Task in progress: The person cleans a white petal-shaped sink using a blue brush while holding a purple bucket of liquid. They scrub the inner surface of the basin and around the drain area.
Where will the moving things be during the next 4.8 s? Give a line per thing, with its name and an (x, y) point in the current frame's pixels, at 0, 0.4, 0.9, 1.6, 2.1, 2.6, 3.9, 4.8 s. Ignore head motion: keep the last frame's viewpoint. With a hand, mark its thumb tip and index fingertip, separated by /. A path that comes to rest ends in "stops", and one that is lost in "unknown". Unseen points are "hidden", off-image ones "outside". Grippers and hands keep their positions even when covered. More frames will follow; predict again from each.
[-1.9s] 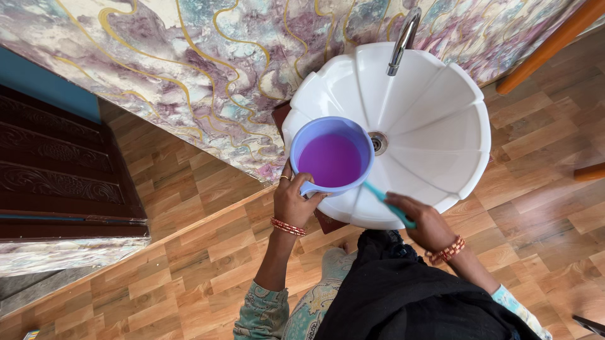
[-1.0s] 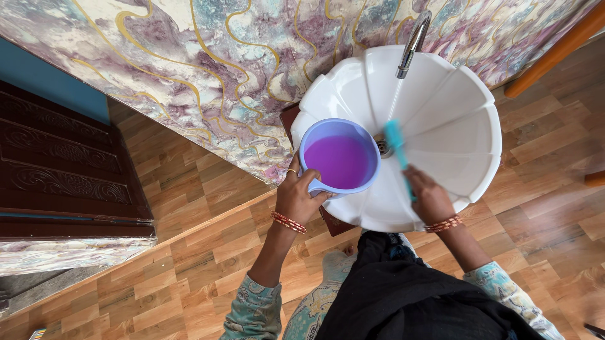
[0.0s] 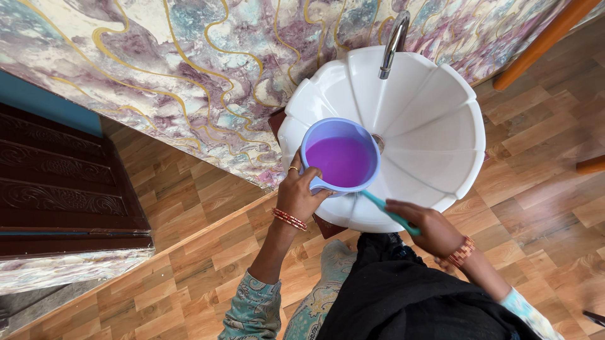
lavender plastic mug: (340, 156) (324, 152) (319, 151) (350, 144) (378, 125) (324, 101) (378, 120) (291, 164)
teal scrub brush: (386, 208) (374, 192) (375, 161) (430, 176) (460, 162) (399, 125) (474, 133) (367, 185)
left hand: (336, 190)/(319, 177) (319, 188)/(305, 171) (313, 188)/(301, 171) (343, 181)/(332, 156) (367, 158)/(359, 136) (326, 134)/(312, 116) (372, 153)/(355, 136) (297, 203)/(278, 195)
right hand: (408, 227)/(386, 208) (389, 206)/(372, 191) (395, 186)/(377, 166) (457, 187)/(448, 175) (490, 174)/(478, 162) (423, 128)/(412, 120) (506, 131)/(490, 126) (403, 200)/(379, 184)

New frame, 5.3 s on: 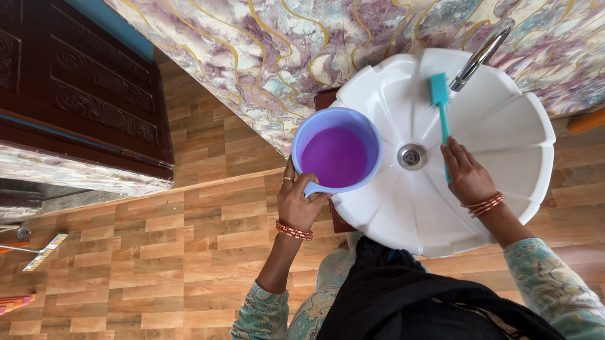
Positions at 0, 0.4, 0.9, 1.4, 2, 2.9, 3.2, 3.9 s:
lavender plastic mug: (337, 150) (335, 150) (333, 148) (336, 147) (332, 147) (337, 150) (341, 151) (388, 161)
teal scrub brush: (444, 125) (481, 145) (426, 172) (439, 182) (463, 184) (418, 217) (416, 179) (435, 230)
left hand: (334, 190)/(318, 178) (331, 190)/(316, 177) (330, 186)/(314, 175) (331, 186)/(315, 172) (327, 186)/(311, 173) (325, 188)/(314, 173) (330, 189)/(316, 173) (375, 191)/(362, 177)
right hand: (450, 169)/(440, 150) (480, 188)/(470, 166) (445, 207)/(431, 187) (466, 218)/(451, 191) (460, 217)/(452, 197) (443, 251)/(422, 217) (422, 221)/(413, 190) (455, 265)/(437, 233)

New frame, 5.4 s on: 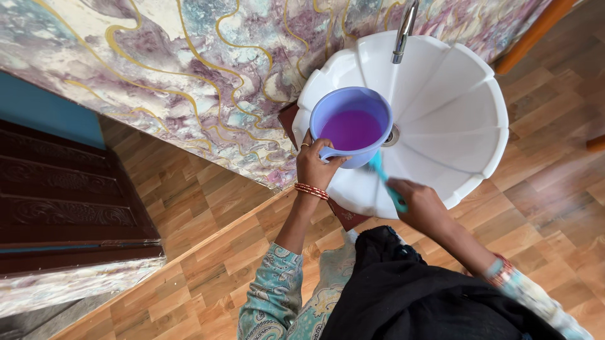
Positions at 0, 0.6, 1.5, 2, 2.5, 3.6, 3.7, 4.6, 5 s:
lavender plastic mug: (351, 125) (349, 112) (360, 127) (368, 130) (392, 136) (443, 85) (440, 81) (376, 42) (342, 75)
teal scrub brush: (386, 179) (367, 194) (370, 190) (400, 215) (423, 229) (472, 181) (472, 175) (431, 117) (404, 169)
left hand: (349, 156)/(331, 146) (340, 144)/(324, 127) (336, 148)/(333, 128) (339, 153)/(341, 131) (360, 158)/(367, 136) (417, 116)/(427, 93) (418, 111)/(424, 88) (361, 75)/(361, 51) (324, 108)/(327, 81)
right hand: (397, 197)/(385, 180) (385, 220)/(373, 195) (356, 216)/(365, 195) (413, 237)/(415, 225) (435, 256)/(435, 242) (480, 205)/(482, 194) (482, 196)/(483, 185) (447, 132)/(442, 122) (425, 182)/(420, 175)

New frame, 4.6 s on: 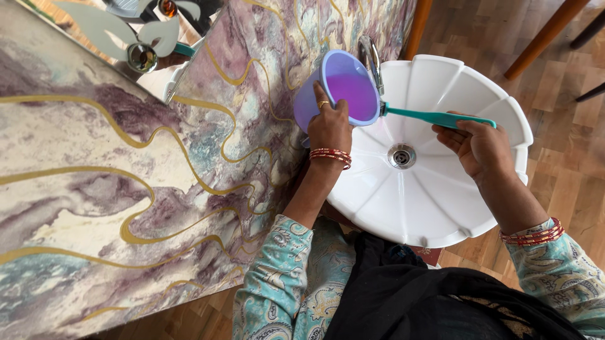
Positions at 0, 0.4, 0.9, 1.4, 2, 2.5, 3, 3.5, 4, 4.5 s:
lavender plastic mug: (344, 90) (342, 136) (474, 113) (431, 41) (343, 138) (332, 150) (337, 144) (339, 143) (346, 154) (336, 158)
teal scrub brush: (436, 117) (449, 173) (578, 184) (570, 86) (435, 165) (418, 176) (413, 179) (393, 202) (472, 170) (425, 198)
left hand: (349, 122)/(336, 104) (345, 172)/(334, 149) (458, 152)/(457, 124) (426, 76)/(401, 66) (343, 176)/(321, 171) (335, 187)/(314, 181) (342, 178)/(323, 173) (340, 178)/(322, 172) (344, 188)/(327, 181) (334, 193)/(316, 185)
right hand: (463, 121)/(448, 115) (482, 173)/(465, 169) outside/(595, 185) outside/(591, 87) (447, 197)/(436, 179) (444, 200)/(429, 185) (442, 202)/(427, 190) (421, 220)/(400, 201) (474, 218)/(460, 195) (445, 229)/(428, 208)

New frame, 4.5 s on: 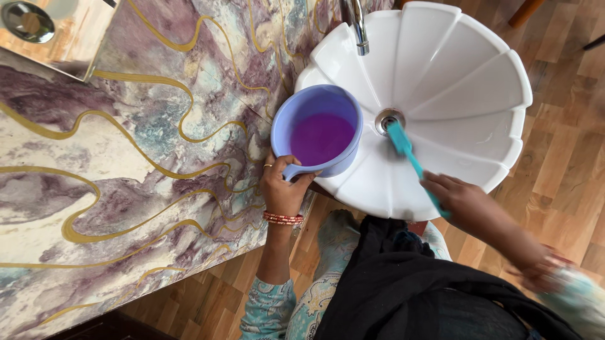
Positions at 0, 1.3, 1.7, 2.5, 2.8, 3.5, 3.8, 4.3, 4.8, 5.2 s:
lavender plastic mug: (317, 130) (285, 164) (282, 165) (283, 165) (284, 166) (297, 161) (309, 161) (305, 155) (290, 163) (287, 164)
teal scrub brush: (417, 167) (341, 149) (332, 123) (405, 139) (332, 128) (408, 136) (356, 192) (385, 164) (360, 112) (337, 141)
left hand: (317, 169)/(297, 162) (289, 206)/(267, 199) (284, 207)/(263, 201) (279, 210)/(261, 200) (282, 209)/(262, 202) (296, 207)/(274, 193) (303, 204)/(283, 189) (303, 198)/(282, 186) (288, 205)/(266, 196) (284, 208)/(263, 197)
right hand: (438, 200)/(420, 178) (363, 185)/(345, 163) (352, 157)/(340, 129) (409, 181)/(408, 150) (354, 176)/(341, 140) (434, 183)/(427, 152) (401, 226)/(367, 194) (437, 169)/(419, 164) (379, 132)/(374, 115) (355, 171)/(345, 146)

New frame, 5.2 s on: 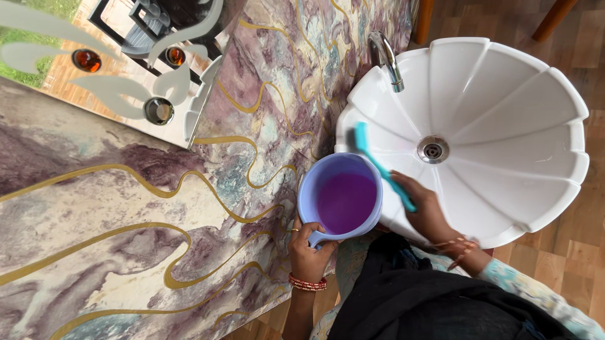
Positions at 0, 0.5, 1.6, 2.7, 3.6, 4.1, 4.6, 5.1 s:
lavender plastic mug: (340, 196) (339, 198) (346, 191) (361, 192) (357, 190) (361, 190) (360, 194) (323, 229)
teal scrub brush: (383, 172) (449, 150) (469, 146) (512, 157) (475, 199) (433, 213) (424, 187) (444, 152)
left hand: (342, 238)/(321, 230) (341, 241)/(322, 232) (351, 231)/(329, 221) (369, 232)/(350, 228) (369, 228)/(345, 227) (367, 232)/(344, 225) (363, 236)/(339, 229) (329, 269)/(310, 267)
right hand: (403, 198)/(392, 175) (467, 182)/(458, 159) (494, 173)/(475, 157) (529, 196)/(513, 172) (501, 230)/(477, 208) (454, 239)/(440, 216) (444, 207)/(425, 191) (444, 180)/(437, 163)

